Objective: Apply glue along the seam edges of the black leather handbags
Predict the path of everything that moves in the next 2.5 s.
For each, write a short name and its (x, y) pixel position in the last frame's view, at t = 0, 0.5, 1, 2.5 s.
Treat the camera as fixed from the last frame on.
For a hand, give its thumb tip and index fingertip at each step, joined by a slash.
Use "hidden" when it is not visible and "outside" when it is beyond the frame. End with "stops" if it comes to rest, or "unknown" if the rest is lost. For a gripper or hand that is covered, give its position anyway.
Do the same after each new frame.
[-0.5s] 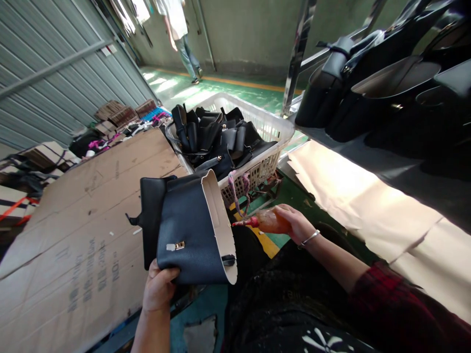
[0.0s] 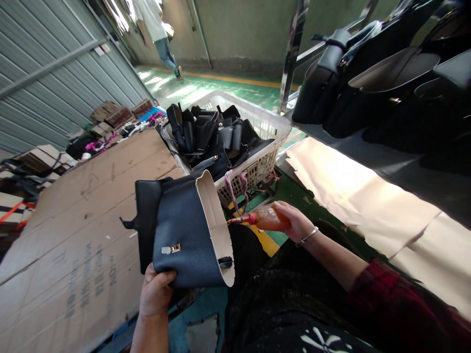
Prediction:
orange glue squeeze bottle with red nozzle: (269, 218) (268, 225) (275, 226) (279, 242)
left hand: (173, 272)/(170, 266) (174, 272)/(170, 264) (176, 271)/(172, 264) (176, 262)/(176, 246)
right hand: (272, 202)/(272, 207) (269, 209)/(270, 213) (276, 212)/(276, 213) (280, 225)/(278, 227)

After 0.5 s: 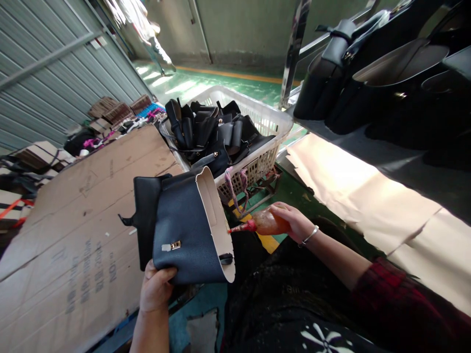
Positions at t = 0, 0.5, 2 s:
orange glue squeeze bottle with red nozzle: (269, 223) (276, 223) (279, 239)
left hand: (174, 269)/(170, 262) (175, 269)/(171, 261) (175, 259)/(175, 243)
right hand: (270, 206)/(270, 210) (276, 209)/(277, 211) (281, 222)/(278, 224)

